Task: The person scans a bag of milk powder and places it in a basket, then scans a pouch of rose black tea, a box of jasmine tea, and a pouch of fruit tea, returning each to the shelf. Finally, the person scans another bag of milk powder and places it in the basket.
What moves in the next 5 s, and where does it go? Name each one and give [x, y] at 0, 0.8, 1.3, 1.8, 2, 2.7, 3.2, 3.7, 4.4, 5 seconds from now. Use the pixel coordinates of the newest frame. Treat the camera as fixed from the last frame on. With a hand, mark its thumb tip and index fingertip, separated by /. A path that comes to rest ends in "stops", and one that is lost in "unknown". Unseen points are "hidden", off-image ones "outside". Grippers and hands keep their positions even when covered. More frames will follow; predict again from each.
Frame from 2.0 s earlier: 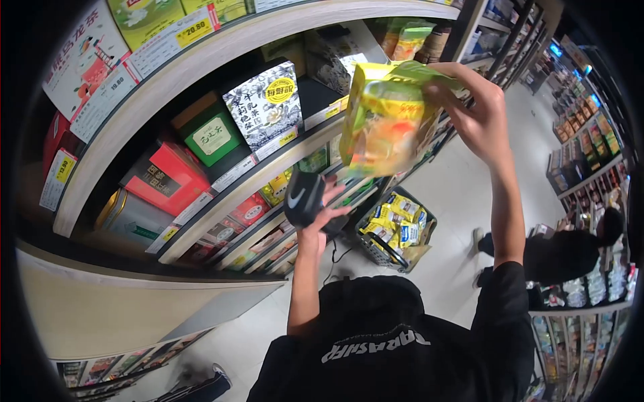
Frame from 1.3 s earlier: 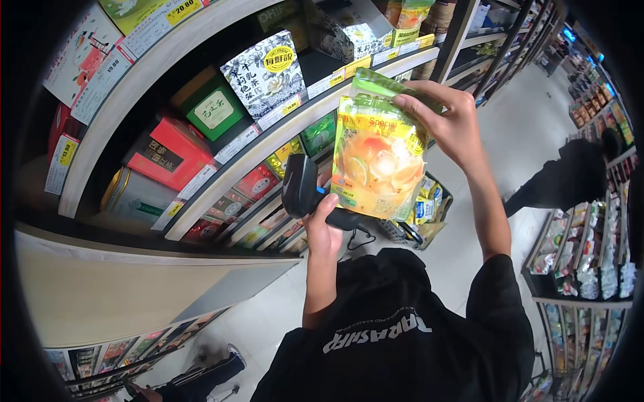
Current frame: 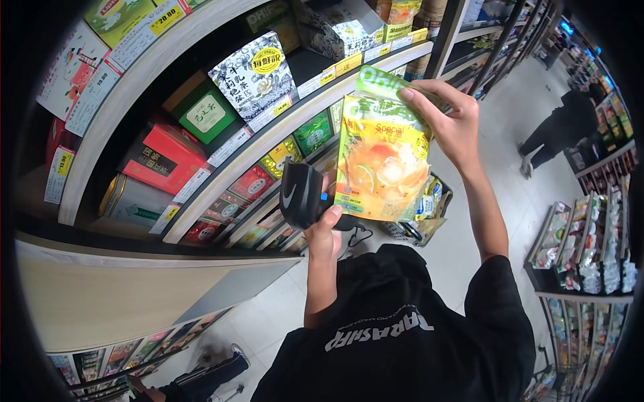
yellow and green fruit tea pouch: [383, 150] [362, 131] [366, 126] [370, 126] [370, 126] [368, 131] [360, 137] [404, 143] [382, 143] [380, 141]
black handheld barcode scanner: [302, 196] [291, 194] [302, 180] [306, 184] [307, 185] [304, 189] [316, 200] [321, 208] [302, 200] [300, 189]
left hand: [337, 209]/[329, 172] [328, 199]/[313, 166] [329, 187]/[321, 164] [346, 194]/[326, 169] [345, 191]/[326, 170] [343, 194]/[323, 175] [355, 194]/[308, 179] [360, 200]/[321, 173] [346, 203]/[325, 181] [342, 194]/[324, 173]
right hand: [409, 94]/[408, 87] [412, 143]/[428, 108] [405, 149]/[403, 129] [405, 152]/[403, 133] [405, 155]/[404, 136] [389, 172]/[401, 142] [365, 190]/[404, 142] [428, 175]/[407, 152] [415, 170]/[410, 149] [410, 169]/[402, 163]

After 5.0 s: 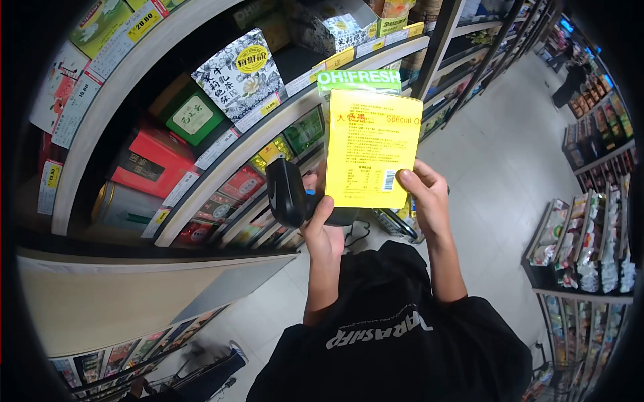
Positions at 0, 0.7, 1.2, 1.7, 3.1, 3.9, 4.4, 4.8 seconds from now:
yellow and green fruit tea pouch: [370, 142] [434, 133] [438, 156] [448, 157] [413, 184] [333, 17] [306, 23] [298, 43]
black handheld barcode scanner: [287, 193] [373, 188] [422, 217] [440, 217] [364, 183] [306, 202] [290, 195] [294, 193]
left hand: [330, 198]/[312, 176] [403, 201]/[393, 184] [444, 231]/[436, 230] [459, 234]/[452, 233] [383, 188]/[388, 180] [329, 202]/[330, 199] [313, 197]/[314, 194] [316, 196]/[319, 193]
right hand: [402, 171]/[393, 164] [460, 160]/[450, 157] [440, 181]/[436, 166] [452, 186]/[446, 171] [484, 180]/[477, 160] [379, 18]/outside [348, 12]/outside [309, 17]/[298, 5]

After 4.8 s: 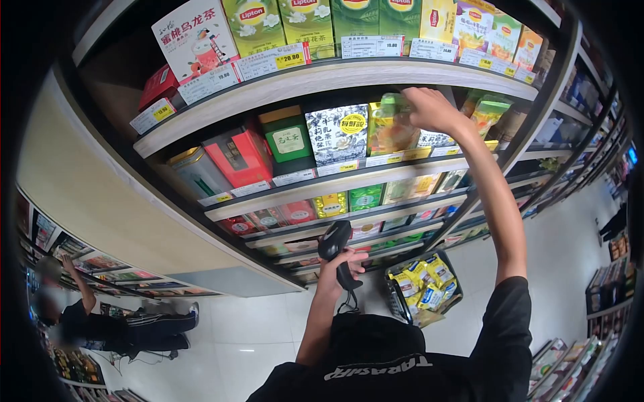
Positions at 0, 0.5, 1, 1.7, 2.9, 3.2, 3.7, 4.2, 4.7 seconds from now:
black handheld barcode scanner: [335, 241] [313, 252] [303, 309] [315, 294] [417, 252] [440, 243] [455, 238] [480, 238] [503, 238]
dark shopping basket: [423, 287] [423, 287] [427, 279] [439, 277] [491, 276] [503, 281] [520, 301] [525, 328] [524, 334]
yellow, white and green Nestle milk powder bag: [430, 297] [430, 297] [430, 297] [440, 291] [481, 292] [491, 299] [503, 318] [504, 345] hidden
left hand: [349, 252]/[352, 251] [328, 264]/[327, 258] [309, 318]/[306, 319] [319, 305]/[316, 306] [417, 263]/[413, 263] [439, 252]/[435, 246] [455, 245]/[450, 243] [480, 246]/[476, 247] [504, 245]/[499, 244]
right hand: [408, 114]/[405, 98] [435, 213]/[440, 197] [395, 307]/[409, 299] [413, 302]/[416, 305] [465, 275]/[463, 278] [480, 272]/[478, 276] [510, 285]/[506, 292] [523, 315]/[516, 322] [520, 335]/[516, 336]

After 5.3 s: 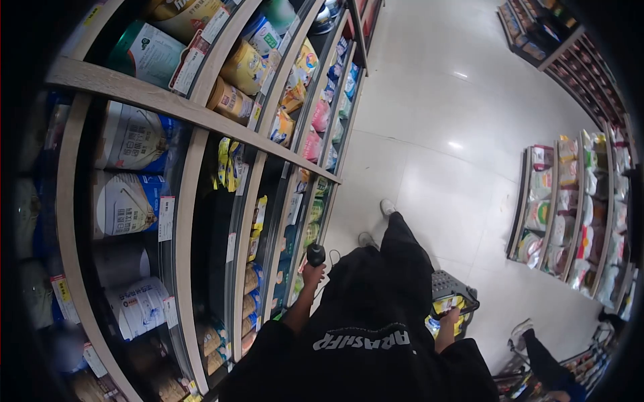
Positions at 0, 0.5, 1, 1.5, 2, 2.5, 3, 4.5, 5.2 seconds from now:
black handheld barcode scanner: [316, 255] [324, 238] [323, 253] [329, 274] [342, 294] [351, 298] [353, 302] [369, 305] [347, 268]
dark shopping basket: [451, 307] [463, 287] [473, 252] [466, 202] [419, 160] [369, 144] [358, 148] [370, 144] [370, 144]
yellow, white and green Nestle milk powder bag: hidden hidden hidden hidden hidden [381, 139] [370, 143] [381, 141] [385, 125]
left hand: [324, 266]/[321, 266] [335, 247]/[331, 247] [335, 260]/[332, 262] [342, 277]/[340, 279] [354, 292]/[354, 295] [362, 297]/[363, 301] [363, 300]/[363, 305] [377, 304]/[377, 311] [359, 271]/[357, 274]
right hand: [454, 307]/[451, 308] [478, 280]/[477, 280] [488, 237]/[491, 238] [465, 166]/[462, 170] [389, 148]/[394, 154] [374, 181]/[383, 177] [357, 189]/[364, 186] [372, 154]/[377, 154] [391, 121]/[392, 125]

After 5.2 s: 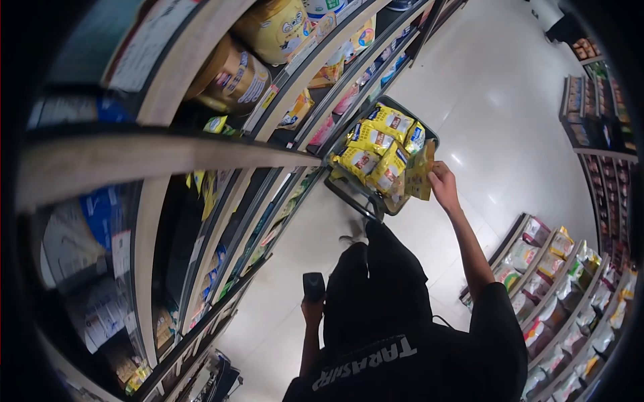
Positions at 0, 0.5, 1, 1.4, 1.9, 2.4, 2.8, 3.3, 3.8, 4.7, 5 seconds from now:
black handheld barcode scanner: [313, 287] [258, 311] [236, 362] [236, 373] [239, 382] [241, 384] [240, 384] hidden hidden [254, 367] [254, 367]
yellow, white and green Nestle milk powder bag: [421, 172] [313, 302] [258, 342] [252, 358] [252, 367] [255, 366] [251, 371] [242, 381] [252, 374] [266, 361] [272, 357]
left hand: [325, 295]/[321, 296] [278, 316]/[277, 305] [252, 362]/[237, 347] [246, 371]/[237, 361] [251, 379]/[245, 376] [253, 382]/[248, 379] [250, 382]/[246, 379] [250, 363]/[246, 353] [253, 365]/[250, 359] [259, 367]/[261, 355] [270, 370]/[261, 355]
right hand: [430, 172]/[428, 175] [346, 294]/[337, 288] [286, 332]/[265, 333] [278, 373]/[271, 359] [277, 373]/[271, 361] [281, 369]/[275, 358] [274, 379]/[267, 367] outside [274, 391]/[262, 382] [284, 368]/[288, 359] [287, 359]/[284, 349]

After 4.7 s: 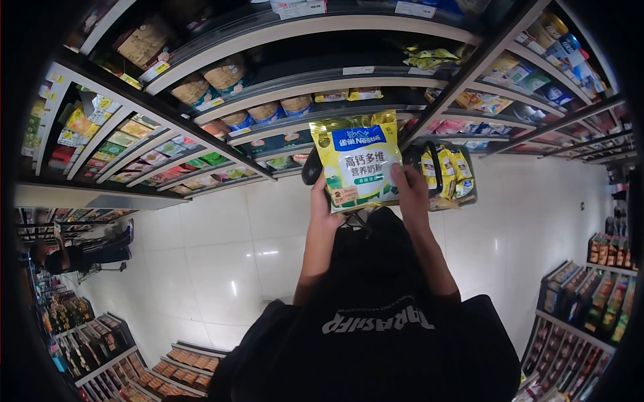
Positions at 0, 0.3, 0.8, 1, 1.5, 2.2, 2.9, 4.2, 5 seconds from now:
black handheld barcode scanner: [312, 168] [309, 170] [320, 176] [322, 175] [319, 164] [308, 155] [330, 147] [332, 98] [332, 107]
yellow, white and green Nestle milk powder bag: [358, 162] [362, 167] [365, 182] [363, 183] [368, 175] [365, 175] [367, 174] [427, 61] [434, 66]
left hand: [328, 168]/[343, 160] [338, 179]/[332, 166] [345, 189]/[341, 181] [343, 190]/[341, 182] [343, 181]/[335, 167] [337, 174]/[327, 155] [351, 173]/[344, 148] [356, 107]/[347, 102] [351, 118]/[345, 111]
right hand: [394, 169]/[388, 174] [395, 170]/[381, 169] [390, 189]/[377, 189] [390, 184]/[376, 184] [386, 170]/[382, 168] [386, 156]/[380, 160] [389, 185]/[376, 164] [411, 30]/[412, 31] [427, 41]/[429, 38]

